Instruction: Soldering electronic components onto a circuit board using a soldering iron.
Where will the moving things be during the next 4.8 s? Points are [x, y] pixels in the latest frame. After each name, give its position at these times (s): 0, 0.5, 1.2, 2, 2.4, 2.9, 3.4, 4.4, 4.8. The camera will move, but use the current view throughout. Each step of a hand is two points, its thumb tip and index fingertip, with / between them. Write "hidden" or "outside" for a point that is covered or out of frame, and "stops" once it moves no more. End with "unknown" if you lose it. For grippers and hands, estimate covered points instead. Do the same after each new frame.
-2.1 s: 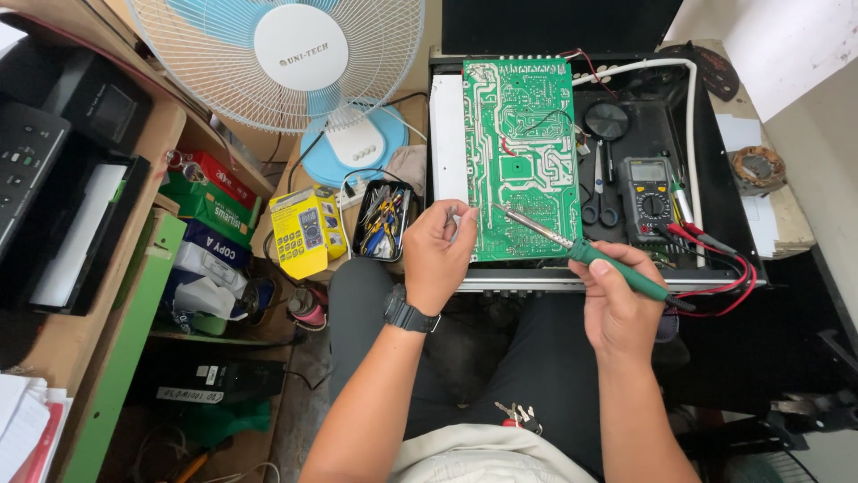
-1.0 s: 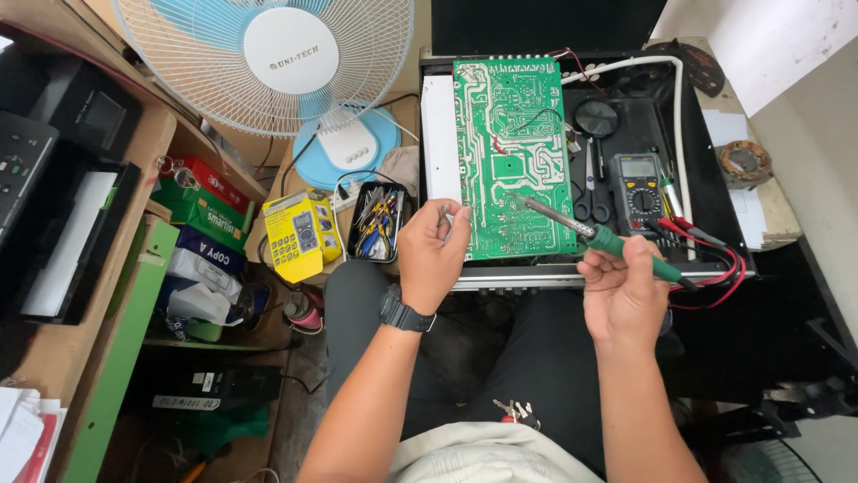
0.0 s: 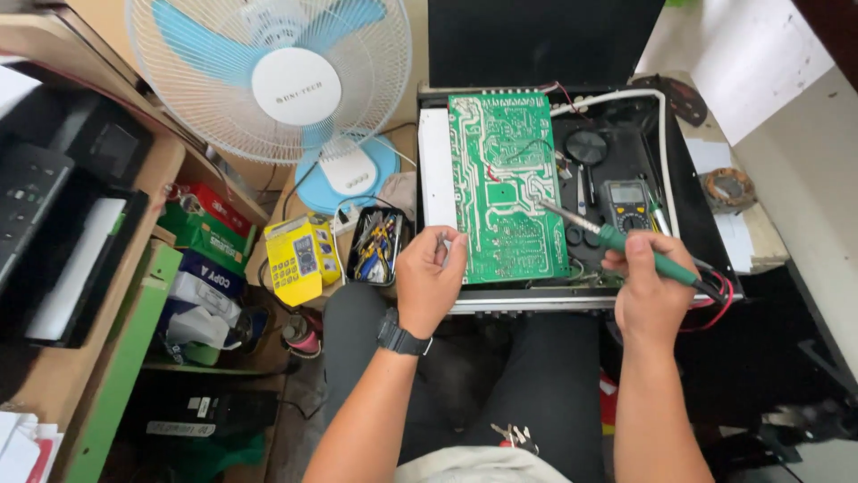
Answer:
green-handled soldering iron: [619, 241] [754, 245] [792, 227] [776, 231] [799, 235] [797, 236] [630, 233] [615, 221] [611, 221]
small coil of silver solder wire: [444, 247] [440, 250] [442, 248] [441, 248] [443, 246] [445, 245] [449, 246] [463, 241] [478, 221]
left hand: [460, 240]/[457, 242] [457, 241]/[455, 240] [457, 240]/[458, 246] [458, 241]/[458, 247] [458, 239]/[458, 247] [459, 239]/[458, 245] [463, 238]/[463, 244] [471, 236]/[470, 238] [478, 217]/[481, 213]
right hand: [637, 233]/[634, 237] [747, 247]/[771, 244] [767, 215]/[787, 211] [757, 225]/[769, 213] [819, 235]/[811, 241] [828, 235]/[806, 249] [642, 234]/[647, 221] [628, 219]/[644, 205] [622, 219]/[640, 201]

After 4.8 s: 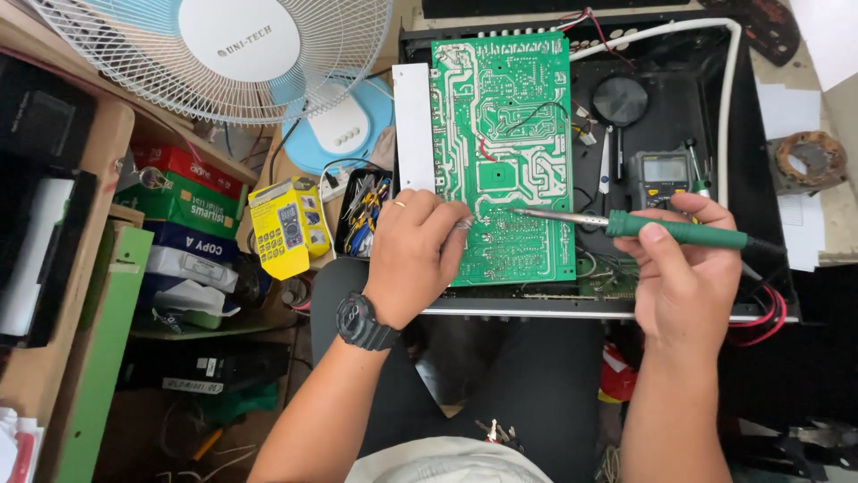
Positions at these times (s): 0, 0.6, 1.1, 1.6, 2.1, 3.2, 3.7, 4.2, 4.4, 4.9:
green-handled soldering iron: [635, 225] [635, 230] [638, 233] [647, 227] [644, 227] [665, 224] [674, 223] stops
small coil of silver solder wire: [463, 225] [464, 231] [465, 231] [464, 232] [464, 233] [460, 213] [444, 213] [410, 202] [409, 203] [373, 222]
left hand: [462, 221]/[466, 216] [455, 216]/[467, 215] [453, 220]/[467, 216] [449, 223]/[466, 219] [451, 221]/[466, 220] [459, 213]/[458, 216] [455, 212]/[450, 212] [419, 202]/[427, 196] [417, 201]/[428, 198] [383, 219]/[398, 233]
right hand: [650, 227]/[679, 202] [649, 230]/[680, 204] [654, 233]/[684, 208] [662, 228]/[693, 205] [660, 226]/[691, 206] [681, 225]/[712, 208] [694, 225]/[726, 207] stops

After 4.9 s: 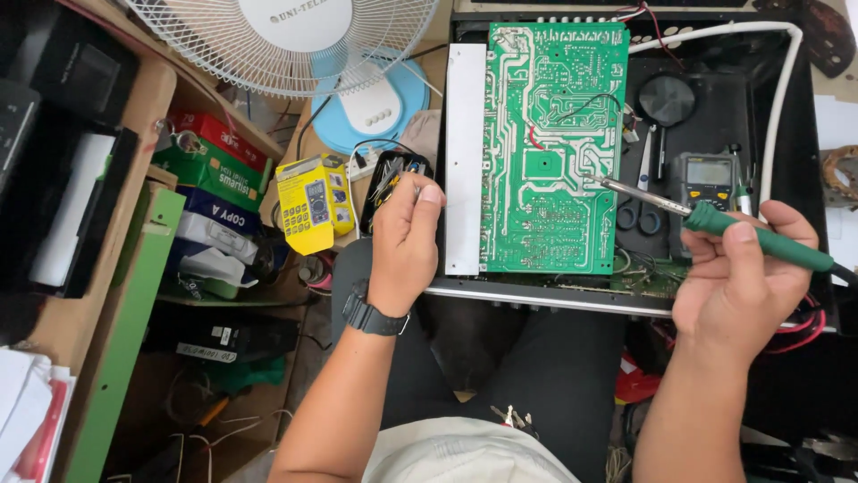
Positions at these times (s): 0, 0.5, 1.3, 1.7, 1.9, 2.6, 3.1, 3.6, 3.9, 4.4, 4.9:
green-handled soldering iron: [715, 221] [708, 222] [678, 211] [646, 202] [647, 207] [636, 213] [636, 217] [634, 220] [638, 224] [637, 223] [634, 218]
small coil of silver solder wire: [417, 193] [417, 206] [441, 207] [467, 199] [465, 206] [468, 221] [450, 243] [452, 255] [452, 255] [460, 262] [464, 262]
left hand: [429, 191]/[440, 207] [432, 206]/[430, 225] [457, 202]/[454, 208] [473, 197]/[476, 189] [470, 204]/[476, 198] [471, 218]/[472, 217] [454, 225]/[449, 229] [459, 238]/[451, 241] [458, 240]/[452, 244] [469, 248]/[465, 251] [469, 249]/[464, 253]
right hand: [739, 226]/[768, 209] [731, 222]/[756, 209] [692, 221]/[726, 189] [661, 203]/[685, 184] [663, 209]/[689, 190] [654, 212]/[679, 194] [655, 214]/[680, 196] [655, 217]/[679, 194] [657, 219]/[682, 195] [657, 219]/[682, 194] [653, 213]/[678, 193]

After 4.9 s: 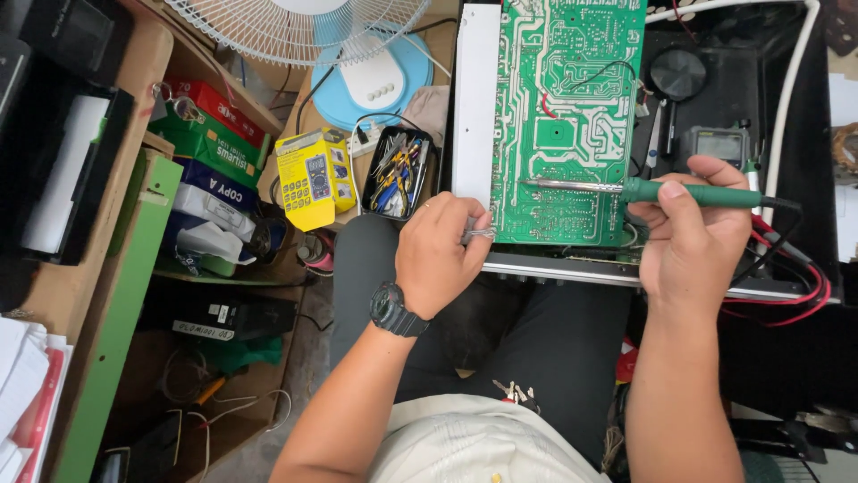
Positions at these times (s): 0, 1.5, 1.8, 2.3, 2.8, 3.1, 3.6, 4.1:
green-handled soldering iron: [649, 190] [656, 186] [654, 185] [655, 185] [657, 185] [660, 181] [660, 182] [668, 180]
small coil of silver solder wire: [476, 233] [458, 211] [459, 211] [459, 213] [459, 216] [459, 215] [443, 207] [443, 209]
left hand: [481, 220]/[477, 224] [473, 202]/[474, 208] [474, 204]/[473, 208] [475, 205]/[473, 209] [474, 207]/[473, 210] [475, 208]/[473, 212] [459, 199]/[460, 209] [459, 201]/[461, 211]
right hand: [670, 184]/[695, 165] [681, 182]/[700, 163] [681, 182]/[700, 163] [682, 183]/[700, 164] [683, 184]/[701, 165] [684, 185]/[701, 166] [687, 183]/[708, 166] [695, 182]/[710, 169]

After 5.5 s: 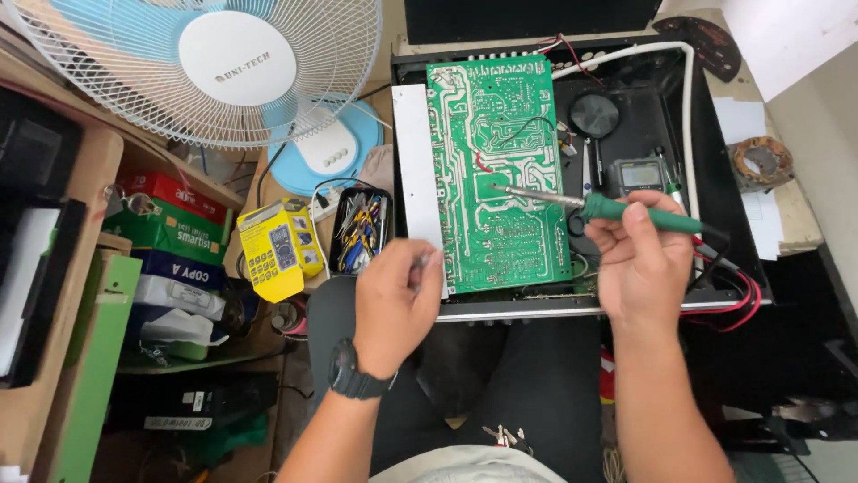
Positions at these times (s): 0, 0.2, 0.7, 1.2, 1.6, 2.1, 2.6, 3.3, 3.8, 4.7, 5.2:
green-handled soldering iron: [607, 209] [634, 160] [665, 116] [634, 99] [624, 110] [629, 114] [633, 119] [640, 138] [634, 203] [631, 231] [627, 231]
small coil of silver solder wire: [420, 267] [424, 211] [457, 164] [461, 159] [456, 146] [457, 147] [454, 148] [453, 152] [462, 205] [474, 247] [474, 248]
left hand: [435, 254]/[435, 256] [438, 204]/[439, 205] [455, 161]/[462, 154] [453, 157]/[458, 158] [447, 142]/[450, 145] [452, 138]/[456, 142] [449, 140]/[451, 143] [448, 146]/[450, 147] [458, 203]/[463, 204] [466, 240]/[469, 241] [468, 239]/[470, 243]
right hand: [634, 204]/[637, 196] [660, 156]/[666, 149] [696, 103]/[708, 100] [661, 83]/[667, 85] [649, 98]/[652, 101] [656, 98]/[657, 101] [660, 101]/[662, 101] [665, 114]/[666, 105] [663, 191]/[664, 184] [656, 222]/[666, 207] [651, 223]/[664, 207]

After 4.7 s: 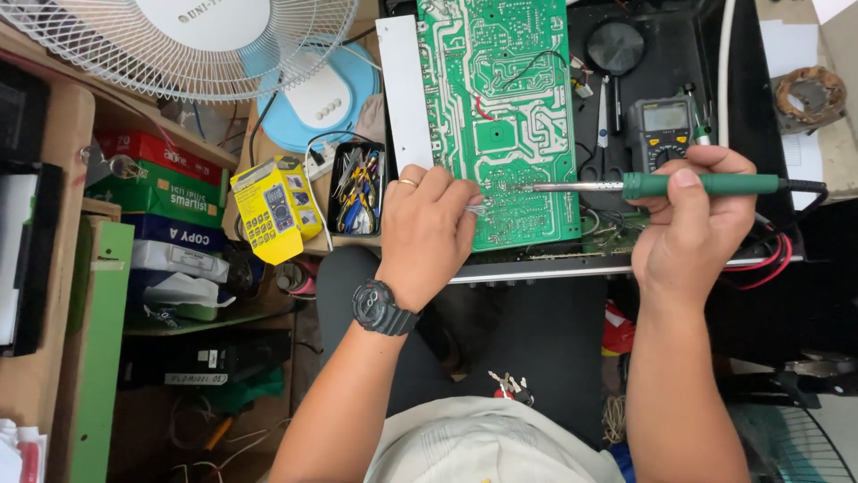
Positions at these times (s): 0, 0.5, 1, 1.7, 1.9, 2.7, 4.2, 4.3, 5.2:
green-handled soldering iron: [652, 185] [648, 185] [643, 186] [642, 188] [652, 187] [637, 256] [613, 262] stops
right hand: [682, 175]/[695, 157] [676, 176]/[692, 157] [671, 177]/[686, 158] [671, 174]/[681, 163] [684, 182]/[696, 169] [656, 264]/[671, 258] [632, 272]/[655, 265] [633, 273]/[656, 266] [627, 280]/[651, 270]

